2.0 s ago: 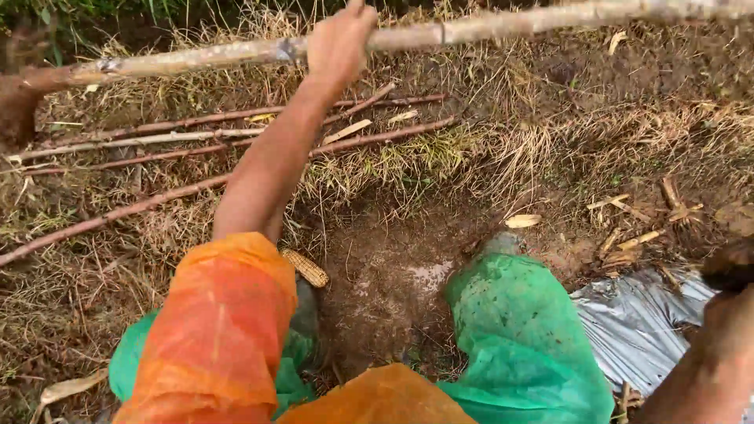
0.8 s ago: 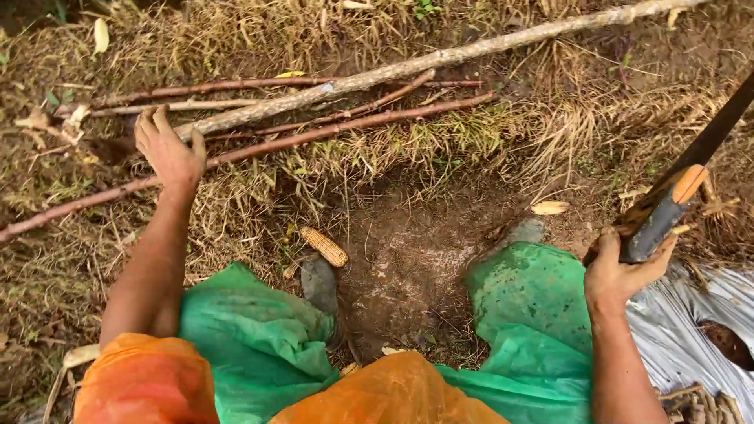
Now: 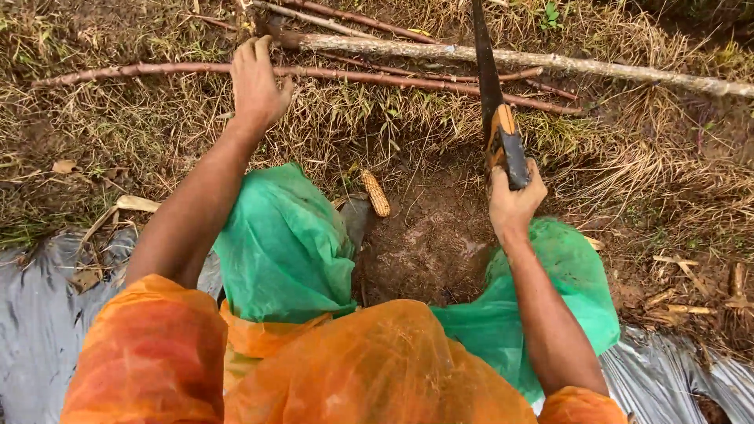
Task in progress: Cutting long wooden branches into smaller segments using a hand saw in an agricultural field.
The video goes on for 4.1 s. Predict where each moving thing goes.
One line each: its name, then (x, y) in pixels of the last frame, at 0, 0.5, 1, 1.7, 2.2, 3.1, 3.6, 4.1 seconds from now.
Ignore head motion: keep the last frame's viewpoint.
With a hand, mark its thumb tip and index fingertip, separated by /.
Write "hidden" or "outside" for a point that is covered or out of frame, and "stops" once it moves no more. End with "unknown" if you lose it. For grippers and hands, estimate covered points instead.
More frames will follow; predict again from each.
long thick pale branch: (518, 59) (522, 44) (488, 44) (565, 1) (531, 69) (587, 42) outside (665, 10)
hand saw with orange and black handle: (494, 100) (564, 89) outside (674, 143) (708, 136) stops
muddy knobby root end of the branch: (265, 33) (257, 19) (254, 21) outside (207, 40) (234, 36) (253, 9) outside
left hand: (290, 75)/(270, 41) (409, 52)/(398, 29) (411, 56)/(398, 52) (437, 35)/(411, 26) (425, 83)/(406, 77) (201, 52)/(163, 17) (172, 42)/(170, 36) outside
right hand: (500, 168)/(503, 167) (549, 185)/(585, 190) (684, 159)/(698, 157) (571, 180)/(599, 174) (625, 66)/(612, 71) (631, 68)/(634, 76) outside outside

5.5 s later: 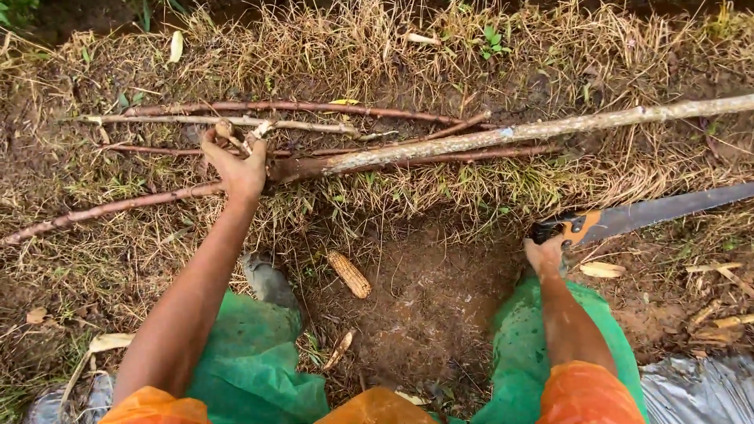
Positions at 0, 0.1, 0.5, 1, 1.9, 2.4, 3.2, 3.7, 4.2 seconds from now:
long thick pale branch: (548, 128) (544, 130) (546, 131) (550, 129) (557, 167) (567, 146) (565, 148) (534, 155) (527, 151)
hand saw with orange and black handle: (642, 214) (641, 214) (638, 216) (666, 215) (434, 201) (363, 225) (357, 227) stops
muddy knobby root end of the branch: (265, 163) (265, 165) (266, 165) (266, 163) (257, 190) (277, 174) (274, 176) (263, 175) (277, 173)
left hand: (260, 147)/(215, 132) (258, 147)/(216, 132) (258, 146)/(216, 131) (263, 151)/(219, 135) (270, 201)/(249, 178) (286, 198)/(275, 172) (282, 201)/(268, 166) (256, 152)/(207, 141) (281, 151)/(234, 158)
right hand: (525, 241)/(553, 240) (526, 239)/(554, 240) (524, 235)/(550, 233) (565, 230)/(584, 234) (458, 299)/(466, 282) (392, 309)/(399, 310) (385, 309)/(394, 306) (381, 317)/(389, 317) (372, 318)/(381, 323)

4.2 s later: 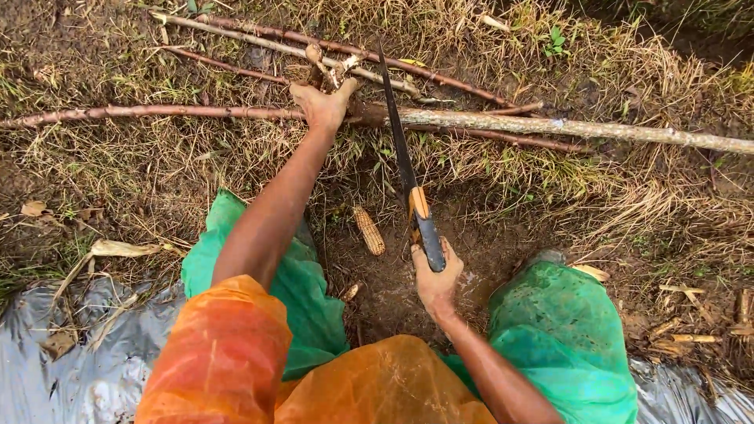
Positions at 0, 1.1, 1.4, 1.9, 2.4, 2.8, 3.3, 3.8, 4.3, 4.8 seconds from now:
hand saw with orange and black handle: (406, 171) (398, 166) (399, 141) (397, 156) (401, 151) (396, 157) (398, 120) (398, 103) (393, 144) (398, 162)
left hand: (356, 83)/(307, 79) (352, 77)/(324, 82) (352, 79)/(323, 80) (351, 77)/(329, 78) (351, 76)/(325, 78) (350, 77)/(321, 77) (351, 78)/(323, 78) (351, 78)/(337, 78) (350, 71)/(331, 72) (351, 76)/(330, 74)
right hand: (416, 248)/(422, 255) (384, 237)/(388, 247) (387, 219)/(387, 225) (389, 233)/(391, 233) (390, 239)/(394, 244) (389, 241)/(391, 245) (396, 198)/(396, 203) (392, 183)/(390, 187) (386, 229)/(386, 228) (393, 239)/(392, 237)

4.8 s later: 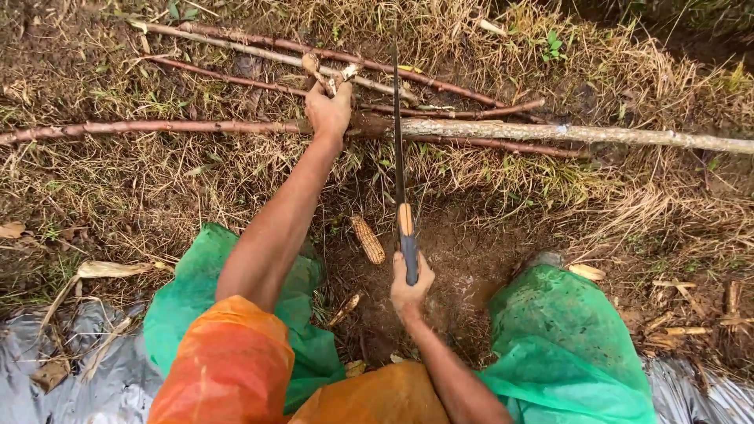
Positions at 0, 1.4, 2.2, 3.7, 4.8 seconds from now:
hand saw with orange and black handle: (399, 171) (397, 126) (400, 137) (395, 190) (391, 189)
left hand: (348, 83)/(323, 80) (343, 101)/(334, 96) (348, 97)/(325, 93) (342, 99)/(330, 95) (345, 92)/(328, 90)
right hand: (398, 250)/(396, 247) (393, 211)/(394, 217) (394, 219)/(392, 224) (386, 265)/(386, 275) (388, 262)/(389, 274)

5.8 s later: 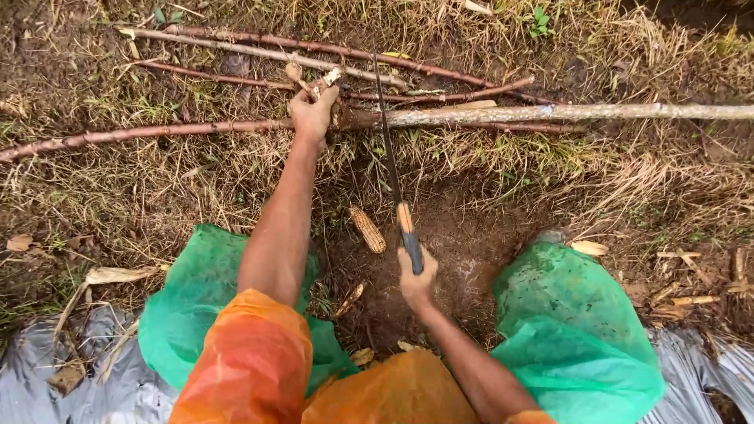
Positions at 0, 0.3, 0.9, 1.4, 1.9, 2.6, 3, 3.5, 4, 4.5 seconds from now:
long thick pale branch: (577, 112) (569, 114) (573, 114) (566, 123) (571, 115) (567, 112) (565, 109) (573, 108) (494, 101) (494, 101)
hand saw with orange and black handle: (395, 177) (388, 193) (387, 135) (383, 162) (386, 198) (386, 141) (386, 149) (390, 168) (405, 160) (413, 169)
muddy knobby root end of the branch: (335, 110) (324, 109) (332, 109) (327, 114) (325, 112) (323, 111) (320, 110) (322, 108) (317, 110) (268, 112)
left hand: (334, 88)/(327, 91) (336, 87)/(328, 90) (340, 90)/(328, 93) (334, 85)/(322, 90) (330, 85)/(319, 88) (324, 88)/(315, 93) (329, 82)/(305, 91) (313, 91)/(303, 98) (316, 89)/(305, 95) (241, 84)/(249, 82)
right hand: (397, 245)/(395, 256) (393, 256)/(397, 271) (387, 208)/(387, 221) (381, 232)/(384, 241) (382, 256)/(387, 267) (387, 213)/(387, 225) (388, 222)/(388, 233) (390, 238)/(392, 253) (430, 252)/(432, 266) (449, 248)/(456, 266)

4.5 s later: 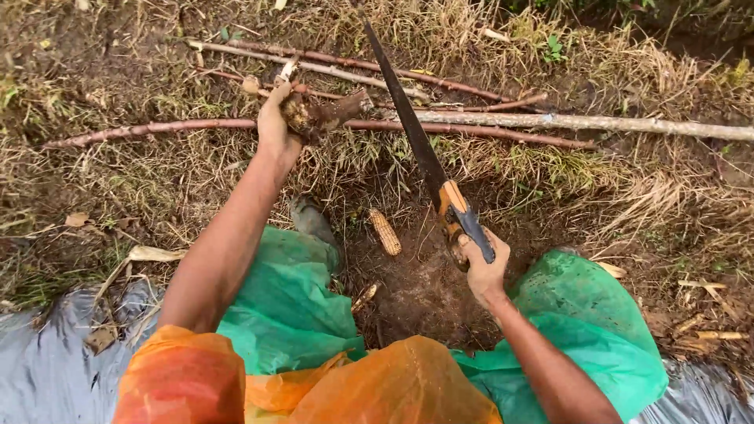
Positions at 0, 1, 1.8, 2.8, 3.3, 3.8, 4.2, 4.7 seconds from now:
hand saw with orange and black handle: (430, 165) (390, 199) (472, 183) (511, 196) (468, 192) (384, 199) (482, 158) (541, 188)
muddy knobby root end of the branch: (309, 112) (249, 139) (228, 215) stops
yellow corn cob: (385, 232) (385, 232) (385, 232) (390, 232) (327, 187) (194, 185) hidden hidden
left hand: (291, 85)/(297, 85) (218, 123)/(206, 133) (207, 152)/(189, 156) (372, 229)/(387, 220) (309, 193)/(318, 174) (190, 197)/(173, 184) (324, 123)/(318, 106) (444, 128)/(423, 95)
right hand: (460, 239)/(466, 256) (438, 259)/(451, 270) (495, 249)/(505, 259) (529, 263)/(547, 263) (504, 268)/(520, 256) (437, 250)/(445, 260) (496, 227)/(500, 240) (545, 264)/(562, 271)

